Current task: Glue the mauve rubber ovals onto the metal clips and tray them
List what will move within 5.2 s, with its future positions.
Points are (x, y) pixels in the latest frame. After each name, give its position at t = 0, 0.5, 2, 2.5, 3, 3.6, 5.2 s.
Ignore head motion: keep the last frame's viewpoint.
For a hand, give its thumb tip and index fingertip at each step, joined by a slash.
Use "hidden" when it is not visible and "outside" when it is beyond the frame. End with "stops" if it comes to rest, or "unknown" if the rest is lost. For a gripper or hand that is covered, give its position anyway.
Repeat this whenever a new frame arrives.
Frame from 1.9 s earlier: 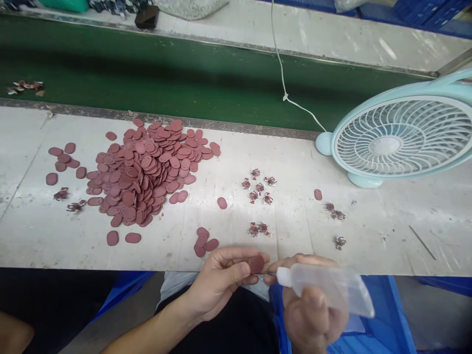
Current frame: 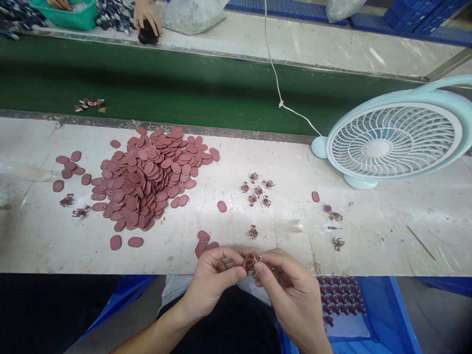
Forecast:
mauve rubber oval: (249, 264) (249, 261) (387, 322) (348, 327) (354, 324) hidden hidden
mauve rubber oval: (222, 206) (222, 206) hidden hidden (221, 225) (255, 264) (251, 261)
metal clip: (255, 262) (255, 259) (396, 327) (349, 326) (354, 325) hidden hidden
left hand: (246, 269)/(242, 267) (247, 264)/(247, 270) (230, 215)/(230, 210) unknown
right hand: (257, 267)/(253, 259) (256, 265)/(253, 260) (400, 330)/(396, 329) (342, 324)/(346, 324) (358, 316)/(360, 317) (326, 220)/(306, 221) unknown

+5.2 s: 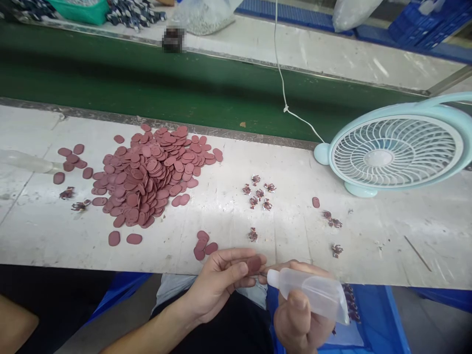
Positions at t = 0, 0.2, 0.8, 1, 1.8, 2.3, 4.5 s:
translucent glue bottle: hidden (320, 273) (301, 233) stops
mauve rubber oval: (252, 264) (250, 265) (231, 251) (232, 253) (239, 262) (240, 263) hidden
metal clip: (252, 235) (252, 235) (252, 235) (252, 235) (246, 262) (247, 259) hidden
left hand: (249, 264)/(255, 253) (247, 263)/(254, 253) (227, 248)/(234, 242) (229, 251)/(236, 244) (237, 269)/(234, 263) (237, 267)/(236, 273) (203, 254)/(201, 240)

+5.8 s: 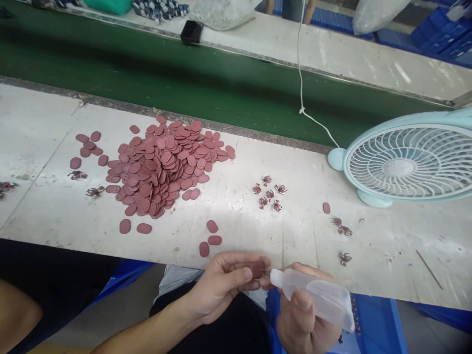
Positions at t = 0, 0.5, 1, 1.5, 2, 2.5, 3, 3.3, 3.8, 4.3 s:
translucent glue bottle: (313, 295) (322, 286) (331, 277) (321, 252) (315, 236) stops
mauve rubber oval: (257, 268) (254, 269) (255, 268) (238, 255) (230, 255) (230, 251) (238, 255) (238, 257) (249, 265) (250, 269)
metal clip: hidden hidden hidden hidden hidden hidden (272, 239) (273, 247) (264, 274) (256, 269)
bunch of metal clips: (269, 194) (269, 194) (269, 194) (269, 194) (269, 186) (262, 213) (266, 218) stops
left hand: (253, 269)/(259, 257) (251, 268)/(257, 257) (250, 267)/(256, 256) (232, 254)/(240, 246) (226, 252)/(231, 242) (224, 248)/(232, 241) (233, 252)/(240, 246) (233, 254)/(240, 247) (245, 273)/(246, 259) (245, 278)/(244, 265)

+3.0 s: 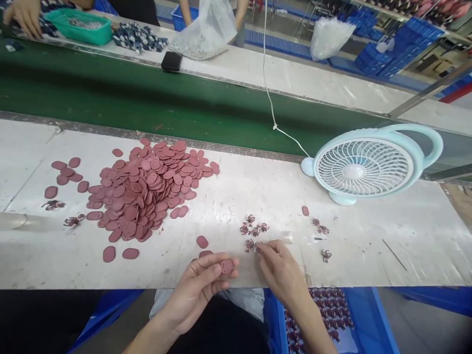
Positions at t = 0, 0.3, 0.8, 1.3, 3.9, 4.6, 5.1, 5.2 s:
translucent glue bottle: (298, 238) (298, 238) (298, 238) (298, 238) (298, 238) (306, 252) (302, 280) (302, 288)
mauve rubber oval: (226, 266) (227, 268) (237, 275) (238, 278) hidden hidden hidden hidden
mauve rubber oval: (202, 242) (202, 242) (202, 242) (202, 242) (194, 250) (238, 273) (243, 277) (244, 277)
metal clip: (259, 247) (261, 254) (251, 281) (244, 277) hidden hidden hidden hidden
left hand: (223, 264)/(229, 257) (223, 266)/(229, 259) (235, 283)/(235, 269) (235, 288)/(233, 276) (202, 253)/(202, 248) (236, 280)/(240, 258) (238, 278)/(243, 268) (237, 274)/(241, 267)
right hand: (261, 255)/(256, 245) (260, 253)/(262, 254) (252, 283)/(251, 275) (244, 285)/(240, 275) (343, 318)/(341, 323) (313, 247)/(295, 241) (298, 277)/(287, 264) (290, 280)/(287, 267)

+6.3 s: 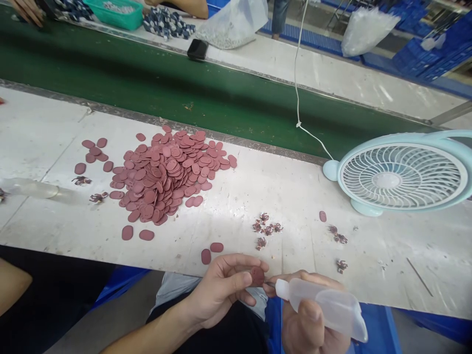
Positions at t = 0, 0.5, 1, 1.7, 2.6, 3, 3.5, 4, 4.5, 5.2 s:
translucent glue bottle: (322, 304) (333, 292) (315, 250) stops
mauve rubber oval: (257, 275) (256, 273) (241, 260) (243, 264) (254, 272) (254, 265) (337, 312) outside outside hidden
mauve rubber oval: (217, 247) (217, 247) (217, 247) (217, 247) (217, 247) (217, 247) (221, 247) (212, 241) (209, 239) (215, 253)
metal clip: (260, 243) (260, 243) (260, 243) (269, 268) (258, 270) (256, 263) (343, 317) outside outside hidden
left hand: (254, 276)/(260, 263) (253, 274)/(258, 261) (237, 262)/(242, 250) (239, 266)/(243, 256) (253, 274)/(251, 281) (249, 267)/(250, 269) (218, 256)/(228, 247) (223, 243)/(226, 239) (217, 233)/(223, 232) (221, 252)/(217, 242)
right hand: (304, 290)/(308, 276) (332, 285)/(318, 271) (345, 261)/(327, 246) (270, 267)/(264, 261) (259, 274)/(256, 273) (260, 267)/(256, 263) (349, 319)/(348, 313) outside outside (370, 315)/(342, 306)

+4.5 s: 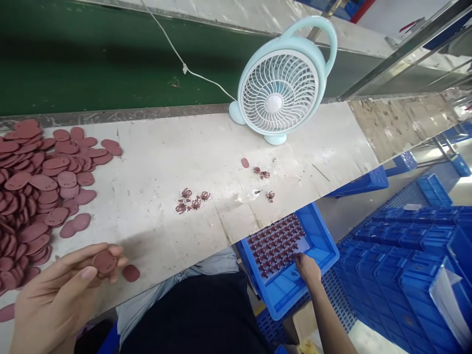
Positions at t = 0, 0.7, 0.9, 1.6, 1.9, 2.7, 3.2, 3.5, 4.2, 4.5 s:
translucent glue bottle: (244, 197) (244, 197) (244, 197) (225, 235) (220, 241) (207, 256) (203, 261) (221, 227) (236, 196) (236, 196)
mauve rubber oval: (104, 262) (122, 269) (160, 264) (154, 262) (156, 267) (152, 268) (155, 268) (156, 265) (140, 261) (141, 261)
left hand: (99, 252)/(103, 247) (109, 272)/(111, 260) (150, 270)/(157, 250) (150, 274)/(156, 243) (143, 276)/(160, 249) (136, 275)/(163, 250) (139, 275)/(162, 251) (142, 272)/(164, 249) (130, 267)/(140, 248) (128, 266)/(139, 249)
right hand: (293, 259)/(296, 257) (291, 222)/(277, 226) (261, 198)/(234, 203) (210, 250)/(198, 232) (192, 259)/(186, 239) (171, 268)/(178, 243) (174, 270)/(181, 246) unknown

